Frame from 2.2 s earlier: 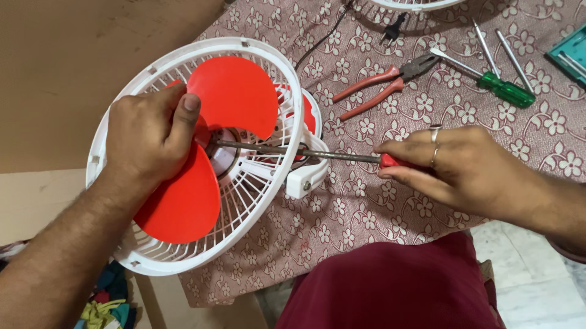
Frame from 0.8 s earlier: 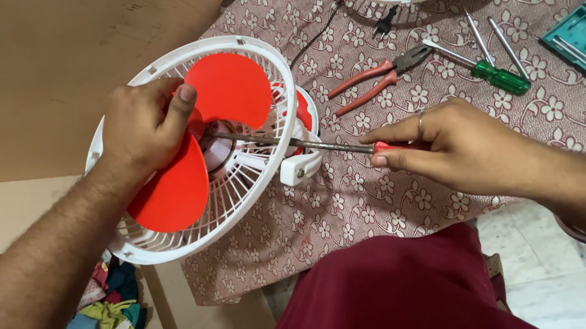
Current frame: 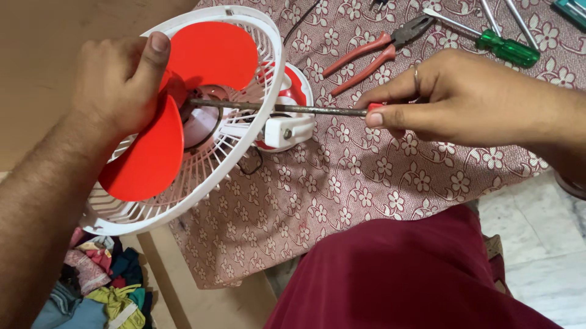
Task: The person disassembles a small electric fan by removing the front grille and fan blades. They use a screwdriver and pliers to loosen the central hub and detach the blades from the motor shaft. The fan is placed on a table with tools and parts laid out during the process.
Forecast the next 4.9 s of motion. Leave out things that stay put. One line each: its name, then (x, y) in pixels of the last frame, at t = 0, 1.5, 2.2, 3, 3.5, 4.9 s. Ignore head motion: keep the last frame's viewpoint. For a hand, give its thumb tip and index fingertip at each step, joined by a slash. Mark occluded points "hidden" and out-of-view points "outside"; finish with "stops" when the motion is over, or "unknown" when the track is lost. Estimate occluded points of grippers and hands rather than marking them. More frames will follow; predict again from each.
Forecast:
long red-handled screwdriver: (325, 111) (318, 121) (323, 127) (320, 125) (329, 127) (326, 134)
red three-blade fan propeller: (168, 93) (195, 111) (170, 109) (165, 104) (170, 103) (173, 117)
white table fan body with rear grille: (200, 123) (207, 131) (200, 142) (201, 129) (206, 132) (203, 146)
left hand: (164, 37)/(155, 67) (193, 91)/(199, 45) (136, 135)/(144, 113) (153, 136)/(145, 74) (157, 133)/(151, 79) (163, 144)/(175, 86)
right hand: (371, 121)/(368, 121) (339, 132)/(335, 123) (368, 142)/(363, 132) (365, 138)/(359, 134) (366, 143)/(355, 132) (370, 148)/(361, 134)

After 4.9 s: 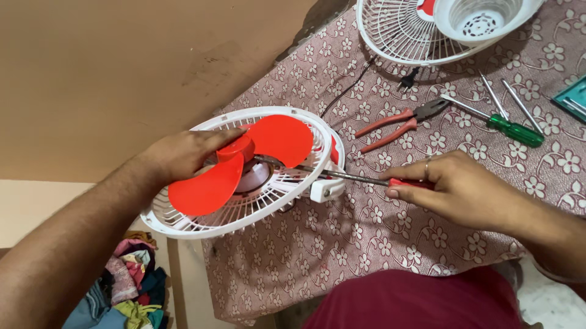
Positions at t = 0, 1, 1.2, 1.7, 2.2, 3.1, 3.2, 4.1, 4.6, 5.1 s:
long red-handled screwdriver: (355, 178) (342, 134) (346, 133) (354, 131) (353, 126) (355, 119) (356, 119) (353, 126) (350, 125) (353, 120)
red three-blade fan propeller: (235, 151) (235, 100) (234, 100) (234, 97) (234, 94) (239, 93) (239, 89) (236, 95) (232, 94) (232, 89)
white table fan body with rear grille: (255, 175) (258, 124) (257, 127) (256, 123) (257, 121) (260, 119) (260, 116) (257, 122) stops
left hand: (224, 170)/(242, 128) (217, 111)/(228, 80) (218, 114)/(230, 75) (220, 112)/(229, 72) (223, 109)/(230, 70) (224, 102)/(235, 65) (222, 104)/(234, 64) (222, 103)/(235, 66) (212, 105)/(232, 71) (199, 97)/(218, 68)
right hand: (391, 194)/(385, 182) (375, 148)/(363, 135) (386, 144)/(373, 138) (395, 142)/(376, 131) (393, 137)/(383, 130) (385, 133)/(383, 135) (385, 134)/(383, 135) (385, 137)/(379, 141) (381, 138)/(377, 141) (389, 133)/(384, 138)

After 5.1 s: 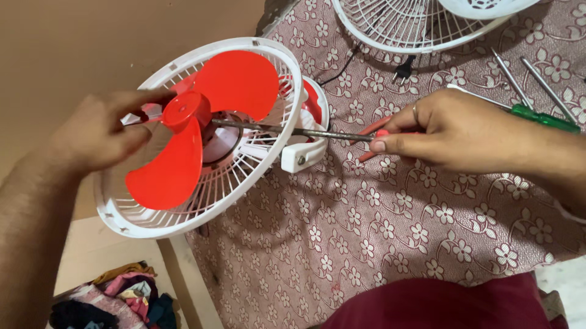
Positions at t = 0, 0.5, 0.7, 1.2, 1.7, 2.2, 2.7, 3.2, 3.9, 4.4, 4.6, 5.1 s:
long red-handled screwdriver: (334, 135) (337, 140) (337, 138) (336, 135) (336, 137) (334, 135) (341, 144) (339, 142) (341, 149) (339, 155) stops
red three-blade fan propeller: (187, 112) (192, 117) (191, 116) (193, 114) (194, 114) (197, 116) (201, 121) (202, 117) (207, 124) (206, 127) stops
left hand: (145, 128)/(165, 90) (190, 120)/(190, 99) (189, 117)/(184, 101) (189, 111)/(184, 92) (192, 111)/(185, 97) (195, 104)/(189, 104) (206, 107)/(192, 103) (206, 94)/(193, 92) (208, 99)/(194, 100) (208, 97)/(193, 104) (206, 96)/(194, 105) (207, 92)/(194, 101)
right hand: (381, 147)/(376, 152) (380, 151)/(377, 151) (383, 147)/(380, 151) (377, 147)/(374, 150) (378, 148)/(374, 149) (377, 150)/(370, 147) (391, 147)/(393, 163) (382, 153)/(383, 165) (391, 163)/(384, 164) (393, 173)/(381, 154) (388, 176)/(384, 152) (381, 169)/(376, 164)

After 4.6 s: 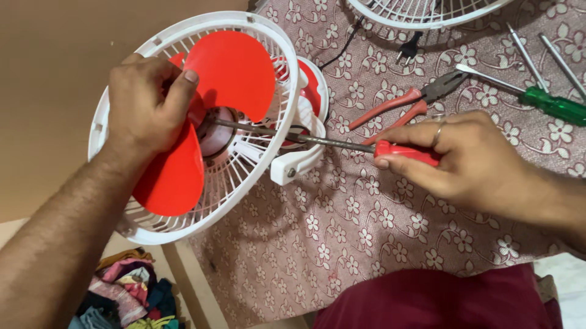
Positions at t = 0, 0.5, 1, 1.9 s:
left hand: (193, 79)/(180, 88) (194, 74)/(181, 83) (192, 70)/(180, 86) (174, 102)/(167, 80)
right hand: (388, 166)/(384, 140) (381, 159)/(375, 153) (379, 150)/(381, 169) (376, 153)/(413, 195)

